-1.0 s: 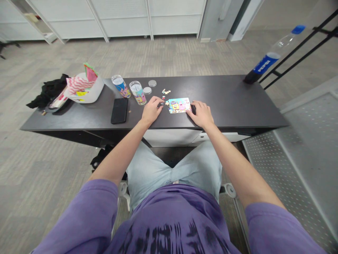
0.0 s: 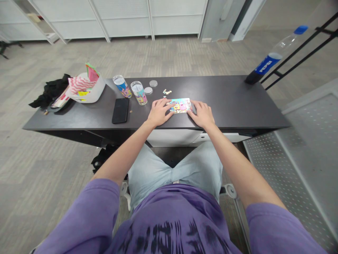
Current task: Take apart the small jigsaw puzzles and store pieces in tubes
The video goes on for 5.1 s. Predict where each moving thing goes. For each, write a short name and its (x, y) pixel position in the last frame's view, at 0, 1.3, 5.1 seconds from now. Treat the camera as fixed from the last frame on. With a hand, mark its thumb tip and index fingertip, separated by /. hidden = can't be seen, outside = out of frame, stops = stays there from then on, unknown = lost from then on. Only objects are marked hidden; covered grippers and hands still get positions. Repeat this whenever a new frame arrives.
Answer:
left hand: (170, 112)/(175, 105) (180, 102)/(175, 99) unknown

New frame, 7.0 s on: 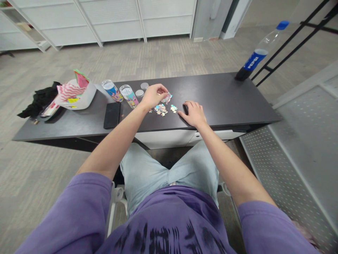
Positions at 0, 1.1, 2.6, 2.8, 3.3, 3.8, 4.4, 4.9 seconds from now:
right hand: (179, 111)/(181, 105) (179, 112)/(181, 105) (179, 112)/(182, 105) (178, 112)/(181, 104) (174, 100)/(173, 101) (173, 100)/(173, 99) (168, 102)/(172, 102) (168, 103)/(169, 103)

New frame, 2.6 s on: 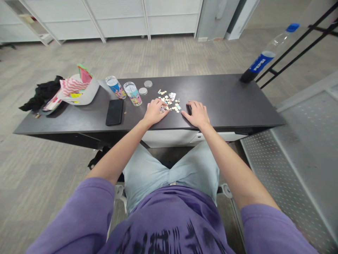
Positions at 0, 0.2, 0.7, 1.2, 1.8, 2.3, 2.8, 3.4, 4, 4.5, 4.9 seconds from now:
right hand: (182, 112)/(185, 105) (181, 112)/(185, 104) (178, 100)/(176, 101) (176, 99)/(176, 99) (171, 101)/(176, 102) (171, 102)/(173, 102) (183, 96)/(179, 91) (175, 114)/(179, 100) (171, 110)/(175, 97) stops

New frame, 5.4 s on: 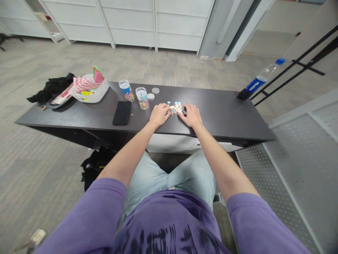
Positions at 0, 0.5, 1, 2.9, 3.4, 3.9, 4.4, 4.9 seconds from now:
right hand: (179, 113)/(181, 107) (176, 114)/(179, 110) (172, 114)/(172, 113) (176, 113)/(174, 110) (174, 112)/(173, 111) (187, 101)/(185, 103) (186, 103)/(182, 104) (179, 110)/(178, 109)

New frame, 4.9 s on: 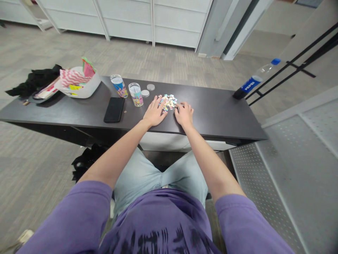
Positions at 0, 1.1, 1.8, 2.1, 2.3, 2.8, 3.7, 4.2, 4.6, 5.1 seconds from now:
pink puzzle piece: hidden (175, 116) (176, 114) (176, 115) (175, 115) (175, 116) (175, 115) (174, 116) (193, 111) (194, 111)
left hand: (165, 113)/(164, 100) (161, 117)/(159, 114) (164, 116)/(161, 115) (163, 114)/(160, 114) (162, 117)/(159, 115) (161, 114)/(158, 115) stops
right hand: (174, 108)/(173, 107) (177, 116)/(174, 117) (175, 115)/(178, 116) (174, 116)/(178, 114) (174, 116)/(177, 115) (175, 115)/(176, 115) (176, 116)/(176, 115) (175, 118)/(173, 118) (189, 114)/(191, 111) (170, 116)/(169, 108)

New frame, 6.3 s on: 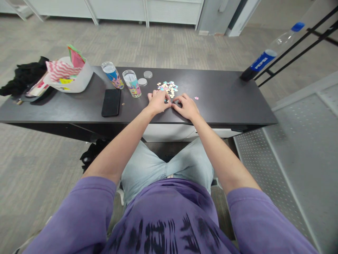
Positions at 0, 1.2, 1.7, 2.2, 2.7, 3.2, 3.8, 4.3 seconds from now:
pink and white puzzle piece: (171, 101) (175, 98) (171, 101) (168, 105) (168, 108) (169, 111) stops
pink multicolored puzzle piece: (173, 102) (177, 99) (174, 104) (174, 106) (170, 109) stops
left hand: (170, 105)/(168, 101) (177, 98)/(173, 98) (175, 99)/(169, 100) (159, 102)/(158, 103) (164, 110)/(169, 107) (164, 110)/(167, 104) stops

